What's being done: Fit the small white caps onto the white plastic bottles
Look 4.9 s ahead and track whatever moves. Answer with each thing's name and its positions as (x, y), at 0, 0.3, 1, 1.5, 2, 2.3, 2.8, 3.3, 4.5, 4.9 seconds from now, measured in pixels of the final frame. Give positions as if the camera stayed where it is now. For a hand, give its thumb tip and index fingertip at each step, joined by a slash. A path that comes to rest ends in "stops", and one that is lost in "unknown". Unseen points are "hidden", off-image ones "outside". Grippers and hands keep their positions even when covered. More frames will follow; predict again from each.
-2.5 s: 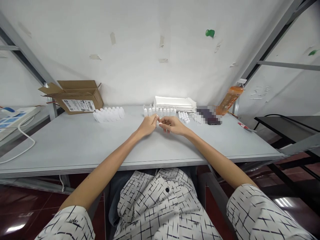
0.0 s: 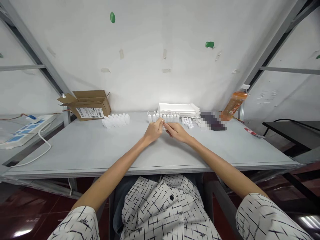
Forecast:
left hand: (161, 121)/(163, 125) (164, 124)/(163, 130) (164, 127)/(164, 132) (164, 126)/(163, 132) (163, 126)/(163, 132) (166, 126)/(163, 132) (169, 127)/(166, 130) (168, 127)/(165, 130) (167, 130)/(164, 135) (166, 128)/(164, 133)
right hand: (164, 123)/(169, 132) (170, 121)/(169, 124) (168, 125)/(166, 126) (166, 124)/(166, 127) (168, 127)/(166, 129) (170, 125)/(168, 128) (169, 126)/(170, 126) (170, 126)/(170, 127) (167, 130)/(168, 131) (169, 126)/(169, 128)

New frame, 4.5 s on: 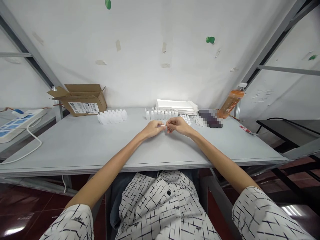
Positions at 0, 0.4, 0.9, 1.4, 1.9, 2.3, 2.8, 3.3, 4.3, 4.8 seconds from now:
small white plastic bottle with cap: (163, 126) (162, 124) (162, 124) (147, 108) (141, 108) (140, 113) stops
left hand: (166, 127)/(162, 132) (165, 125)/(162, 130) (162, 129)/(162, 129) (151, 110)/(148, 111) (145, 110)/(141, 112) (143, 115)/(141, 114) (143, 119)/(142, 117) (144, 119)/(144, 118) (142, 120)/(141, 118) (123, 112)/(122, 108)
right hand: (165, 127)/(167, 128) (167, 123)/(167, 125) (172, 119)/(168, 120) (174, 119)/(170, 120) (173, 121)/(169, 122) stops

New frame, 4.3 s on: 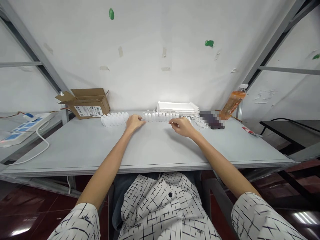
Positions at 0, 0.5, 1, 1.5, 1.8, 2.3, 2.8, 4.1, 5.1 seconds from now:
small white plastic bottle: hidden hidden (126, 116) (133, 116) (134, 115) (135, 111) (146, 119) (154, 125) (154, 126)
left hand: (144, 122)/(142, 120) (125, 114)/(125, 111) (128, 117)/(126, 115) (133, 112)/(132, 112) (133, 110)/(132, 110) (138, 108)/(139, 108) (148, 117)/(149, 119) (158, 127)/(159, 129) (158, 128)/(159, 129)
right hand: (174, 124)/(169, 125) (174, 124)/(169, 125) (174, 124)/(169, 125) (175, 124)/(170, 124) (177, 121)/(173, 122) (196, 110)/(191, 109) (201, 117)/(199, 114) (199, 114)/(201, 113) (201, 114)/(204, 112)

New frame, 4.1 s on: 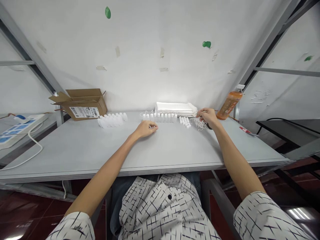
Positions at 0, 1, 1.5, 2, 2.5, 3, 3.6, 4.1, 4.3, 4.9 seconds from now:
small white plastic bottle: (153, 126) (153, 127) (153, 127) (153, 127) (154, 126) (156, 127) (162, 126) stops
thin white string loop: (199, 115) (200, 115) (200, 114) (200, 113) (201, 112) (187, 115) (171, 122) (168, 124) stops
left hand: (157, 128)/(158, 129) (157, 129)/(157, 130) (157, 129)/(158, 130) (157, 129)/(157, 131) (157, 128)/(158, 127) (160, 130)/(160, 128) (163, 127)/(165, 126) (164, 131)/(166, 127) stops
right hand: (197, 114)/(199, 114) (200, 114)/(203, 112) (200, 112)/(203, 112) (199, 113)/(202, 112) (202, 109)/(206, 109) (189, 111)/(192, 112) (171, 121)/(172, 123) stops

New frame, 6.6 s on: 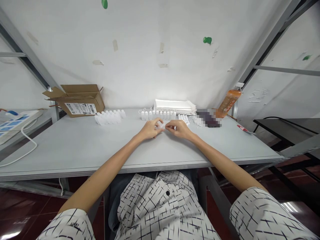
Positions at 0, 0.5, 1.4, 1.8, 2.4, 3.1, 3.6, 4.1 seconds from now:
right hand: (168, 128)/(166, 130) (167, 125)/(168, 131) (165, 128)/(165, 128) (166, 124)/(166, 124) (165, 126)/(166, 126) (167, 123)/(168, 119) (166, 124)/(163, 123) (166, 125)/(163, 125)

